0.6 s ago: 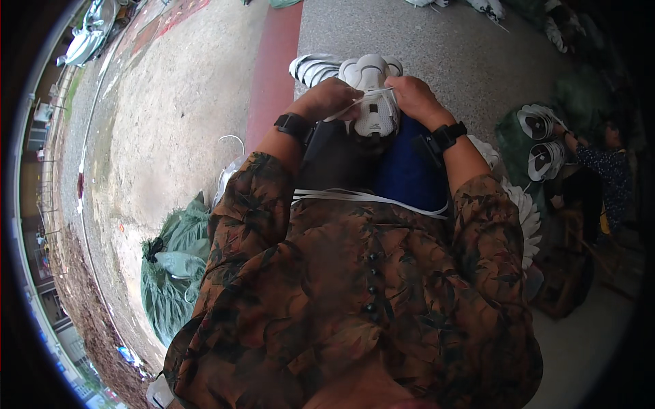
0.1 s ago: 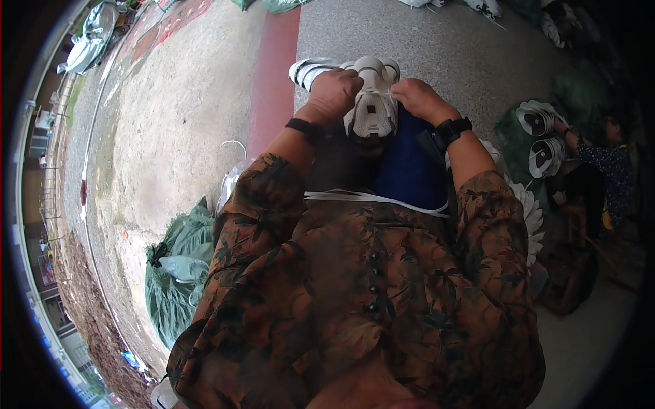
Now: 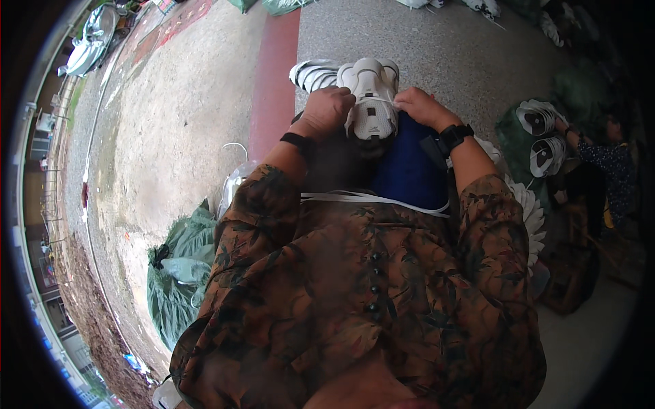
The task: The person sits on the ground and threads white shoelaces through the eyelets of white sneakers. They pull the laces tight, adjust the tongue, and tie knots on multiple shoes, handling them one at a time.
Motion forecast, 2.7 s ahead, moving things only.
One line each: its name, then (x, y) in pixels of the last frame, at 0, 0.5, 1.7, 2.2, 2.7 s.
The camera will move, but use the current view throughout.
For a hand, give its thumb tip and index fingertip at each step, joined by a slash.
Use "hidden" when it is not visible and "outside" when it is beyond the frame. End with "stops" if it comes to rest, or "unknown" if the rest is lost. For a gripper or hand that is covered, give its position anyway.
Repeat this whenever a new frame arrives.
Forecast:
left hand: (349, 102)/(350, 104) (335, 114)/(333, 113) (210, 202)/(211, 203) (252, 166)/(251, 174) (354, 108)/(348, 110)
right hand: (396, 105)/(397, 107) (398, 115)/(396, 111) (523, 193)/(522, 197) (484, 188)/(485, 191) (389, 95)/(390, 97)

